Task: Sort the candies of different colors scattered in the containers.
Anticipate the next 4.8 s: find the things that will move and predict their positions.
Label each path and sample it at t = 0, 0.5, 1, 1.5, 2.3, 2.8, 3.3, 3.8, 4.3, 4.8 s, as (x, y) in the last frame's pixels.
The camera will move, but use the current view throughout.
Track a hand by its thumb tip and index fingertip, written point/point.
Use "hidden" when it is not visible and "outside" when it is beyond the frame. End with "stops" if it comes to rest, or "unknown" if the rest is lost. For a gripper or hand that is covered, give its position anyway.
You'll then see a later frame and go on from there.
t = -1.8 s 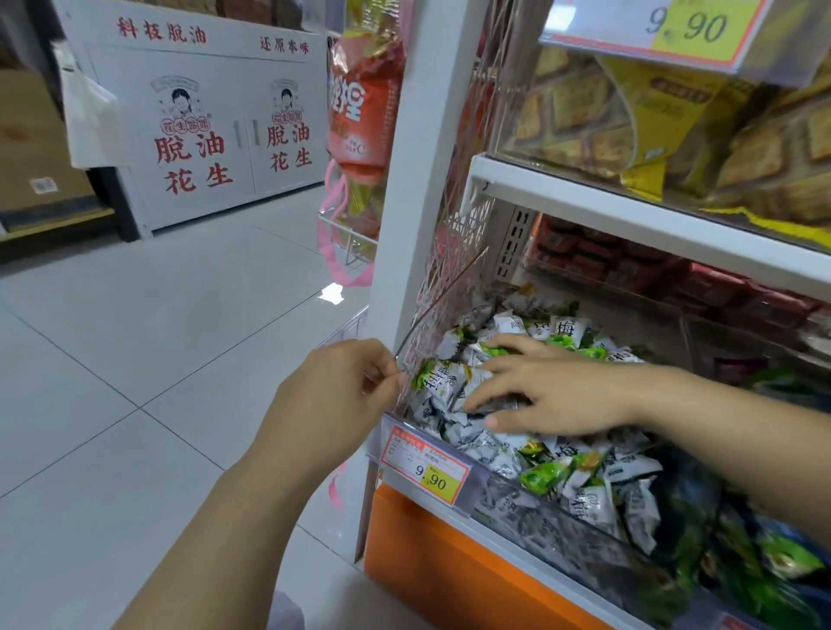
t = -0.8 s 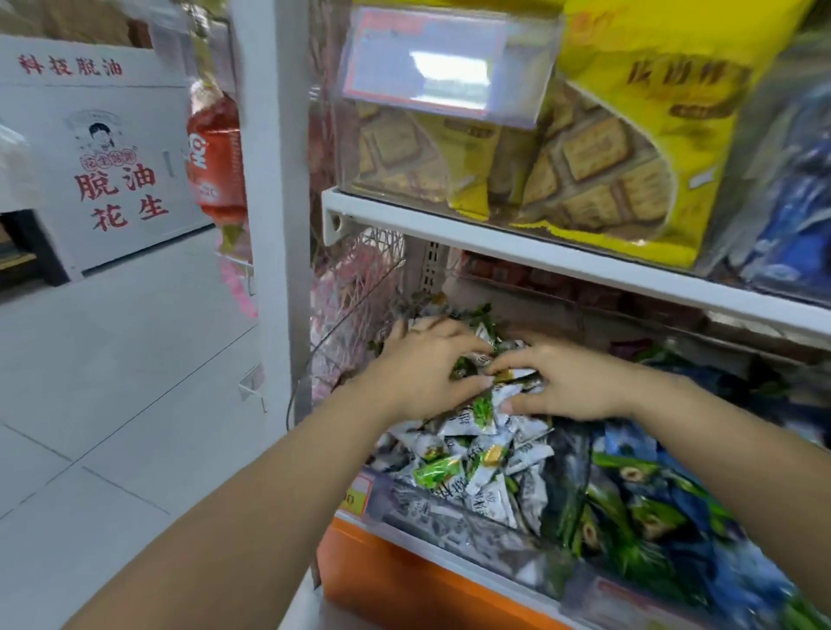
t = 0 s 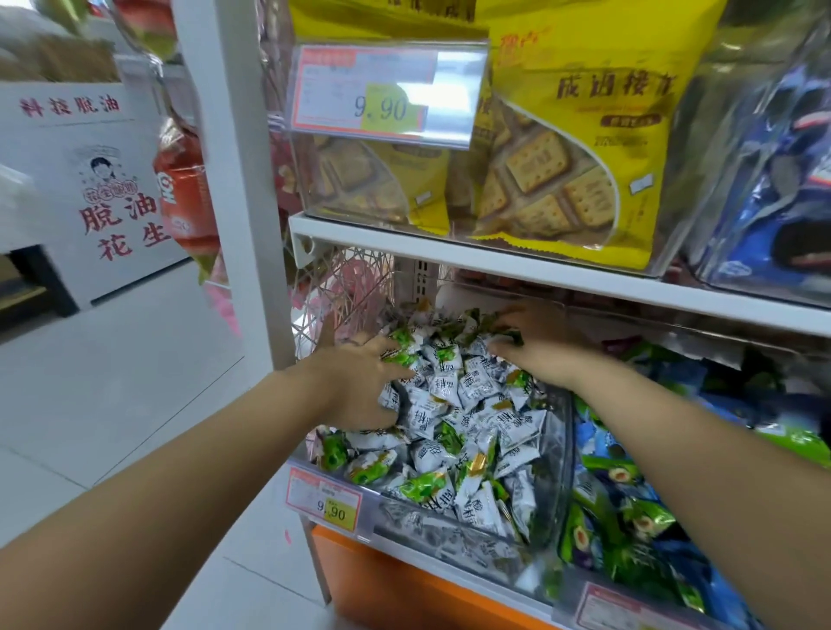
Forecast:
left hand: (399, 412)/(419, 365) (459, 429)/(476, 399) (417, 412)/(423, 375) (415, 423)/(419, 366) (412, 429)/(414, 370) (409, 423)/(414, 373) (482, 446)/(475, 381) (633, 481)/(620, 410) (629, 494)/(641, 430) (664, 575)/(651, 532)
right hand: (484, 340)/(484, 325) (485, 336)/(482, 325) (486, 342)/(483, 334) (448, 332)/(443, 303) (449, 418)/(427, 382) (466, 430)/(448, 408) (519, 383)/(492, 351) (753, 578)/(681, 496) (727, 531)/(678, 473) outside/(797, 575)

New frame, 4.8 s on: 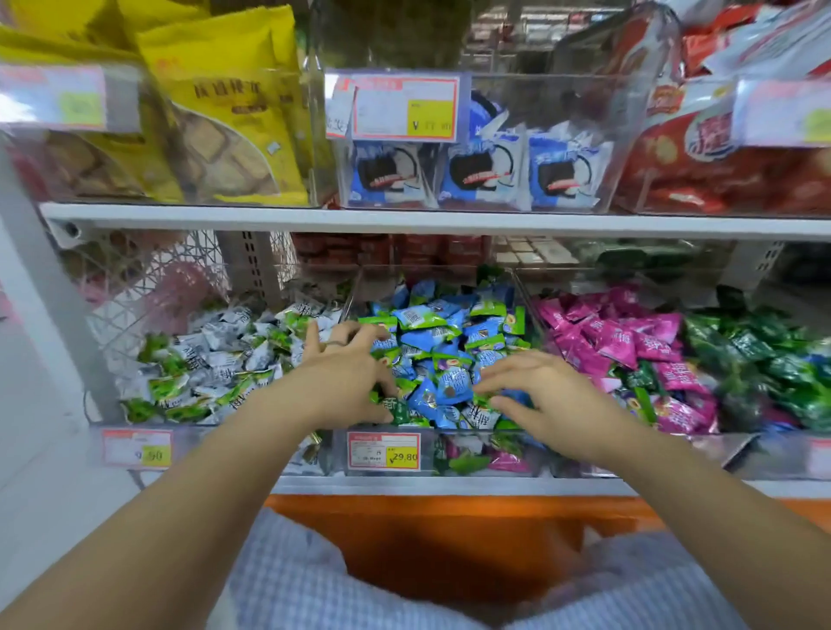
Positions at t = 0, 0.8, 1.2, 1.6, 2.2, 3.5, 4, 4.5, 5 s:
left hand: (399, 414)/(400, 394) (603, 376)/(608, 331) (608, 390)/(612, 362) (585, 385)/(589, 359) (509, 376)/(523, 358) (605, 363)/(603, 343) (576, 357)/(583, 338) (464, 389)/(467, 378) (421, 395)/(438, 378)
right hand: (484, 396)/(464, 384) (696, 341)/(720, 328) (753, 347)/(742, 338) (631, 364)/(617, 353) (544, 365)/(541, 341) (734, 334)/(747, 310) (697, 324)/(681, 308) (530, 384)/(514, 360) (479, 393)/(476, 377)

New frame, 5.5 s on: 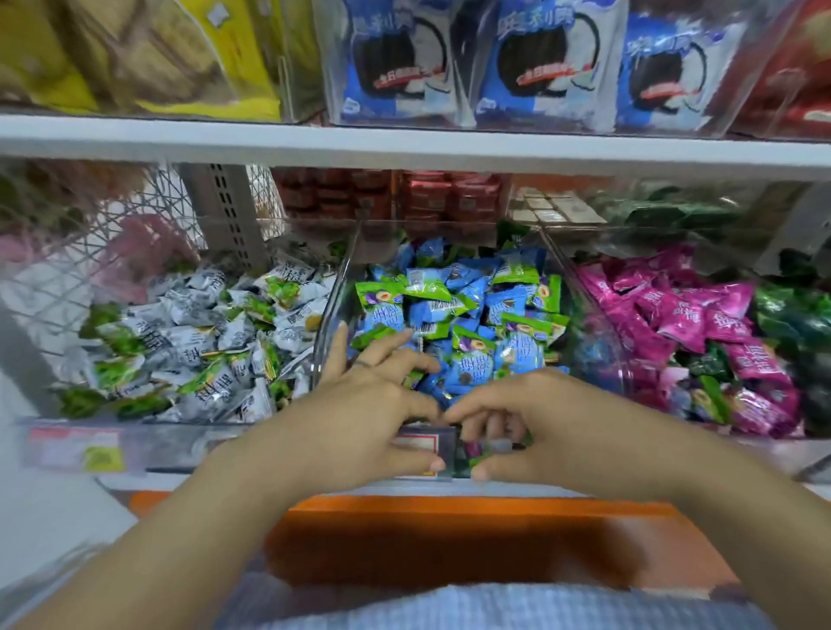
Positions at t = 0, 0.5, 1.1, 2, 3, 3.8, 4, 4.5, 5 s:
green wrapped candy: hidden hidden (464, 432) outside hidden hidden hidden hidden hidden
left hand: (450, 461)/(447, 425) (400, 460)/(407, 415) (415, 462)/(420, 395) (684, 373)/(652, 341) (678, 367)/(642, 347) (541, 358)/(538, 335) (451, 362)/(459, 353) (353, 369)/(370, 353) (364, 373)/(377, 354)
right hand: (458, 470)/(428, 417) (450, 477)/(420, 395) (449, 469)/(423, 428) outside outside/(819, 294) (621, 358)/(591, 331) (540, 398)/(513, 372) (457, 401)/(444, 382) (455, 354)/(443, 343)

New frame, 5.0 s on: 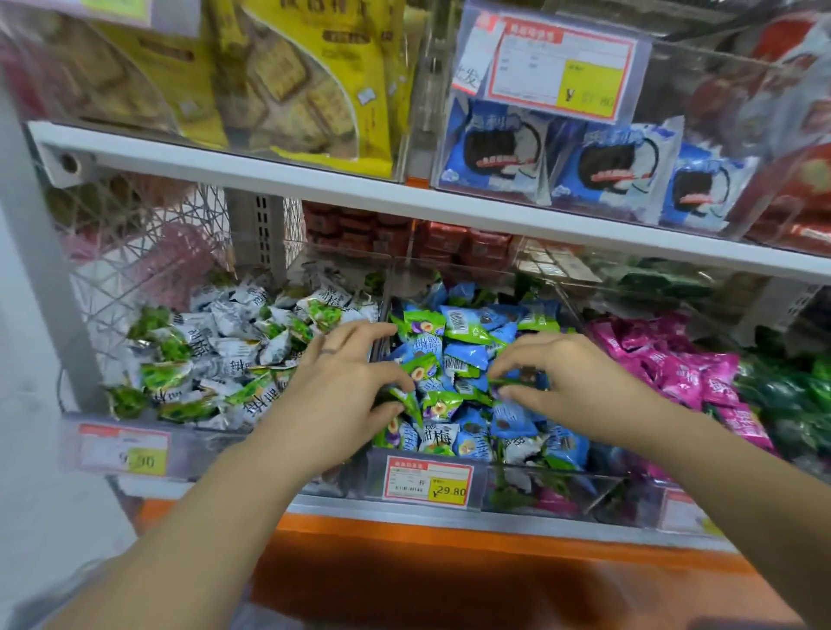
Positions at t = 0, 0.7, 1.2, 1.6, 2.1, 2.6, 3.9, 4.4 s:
white and green wrapped candy: (438, 438) (447, 437) (455, 348) (445, 347) (475, 347) (452, 327) hidden hidden
white and green wrapped candy: (521, 448) (521, 448) (521, 448) (530, 443) (523, 365) (441, 357) hidden hidden
left hand: (408, 400)/(419, 383) (395, 386)/(416, 383) (461, 346)/(460, 305) (449, 351)/(453, 306) (495, 373)/(493, 316) (459, 350)/(459, 303) (305, 331)/(294, 287) (391, 361)/(400, 347)
right hand: (492, 391)/(480, 379) (452, 441)/(445, 434) (473, 357)/(465, 329) (531, 454)/(515, 420) (534, 371)/(520, 386) (513, 395)/(502, 368) (416, 320)/(404, 312) (475, 428)/(464, 421)

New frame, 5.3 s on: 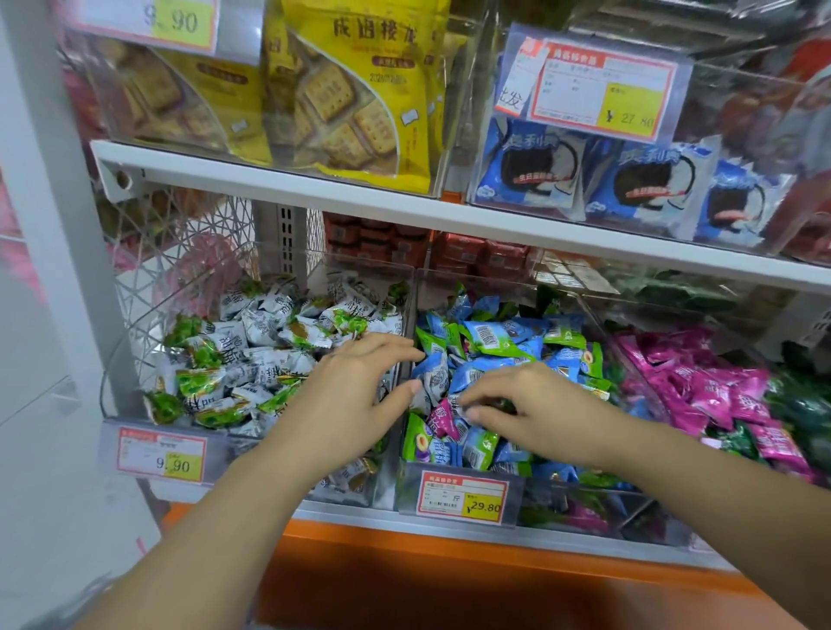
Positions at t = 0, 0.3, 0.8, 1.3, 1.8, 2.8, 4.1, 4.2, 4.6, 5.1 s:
white and green wrapped candy: hidden hidden (452, 359) (351, 310) (320, 304) hidden hidden hidden hidden hidden
white and green wrapped candy: (434, 377) (434, 377) (434, 377) (434, 377) (425, 390) (298, 301) hidden hidden hidden hidden
pink wrapped candy: (443, 420) (443, 420) (443, 420) (443, 420) (443, 420) hidden (436, 414) (446, 388) (657, 352) (681, 364)
left hand: (418, 376)/(427, 344) (419, 378)/(429, 349) (447, 356)/(450, 295) (367, 310)/(362, 281) (339, 300)/(329, 280) (326, 305)/(340, 276) (408, 360)/(430, 347) (408, 355)/(429, 344) (493, 373)/(506, 364) (514, 364)/(523, 355)
right hand: (462, 409)/(459, 410) (465, 396)/(455, 375) (462, 352)/(465, 352) (432, 386)/(413, 352) (421, 397)/(420, 383) (418, 320)/(414, 324) (430, 410)/(435, 398) (448, 393)/(462, 388) (658, 360)/(659, 329) (682, 368)/(672, 332)

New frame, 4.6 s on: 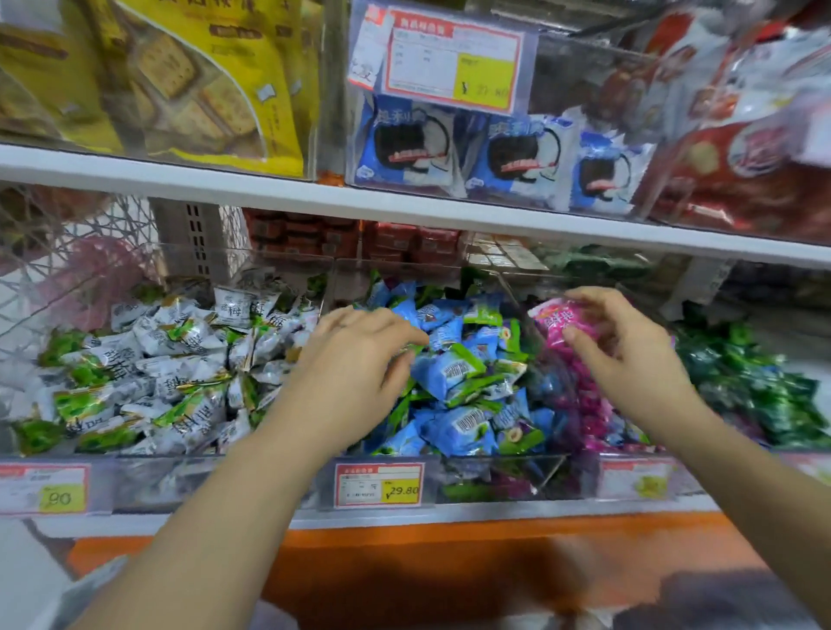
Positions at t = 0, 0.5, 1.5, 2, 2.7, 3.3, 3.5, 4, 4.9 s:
pink wrapped candy: (560, 321) (587, 330) hidden hidden hidden hidden hidden hidden hidden
white and green wrapped candy: hidden hidden (377, 396) (386, 383) (287, 285) hidden hidden hidden hidden
left hand: (404, 357)/(419, 347) (425, 346)/(437, 337) (316, 338)/(337, 321) (326, 343)/(347, 325) (290, 298)/(287, 244) (318, 323)/(332, 305) (325, 332)/(342, 315) (327, 336)/(347, 325) (327, 340)/(348, 327)
right hand: (561, 329)/(559, 299) (587, 334)/(579, 301) (411, 421)/(378, 416) (386, 377)/(375, 370) (380, 292)/(376, 285) (383, 345)/(361, 316) (421, 355)/(407, 347) (418, 351)/(402, 335) (388, 365)/(388, 334)

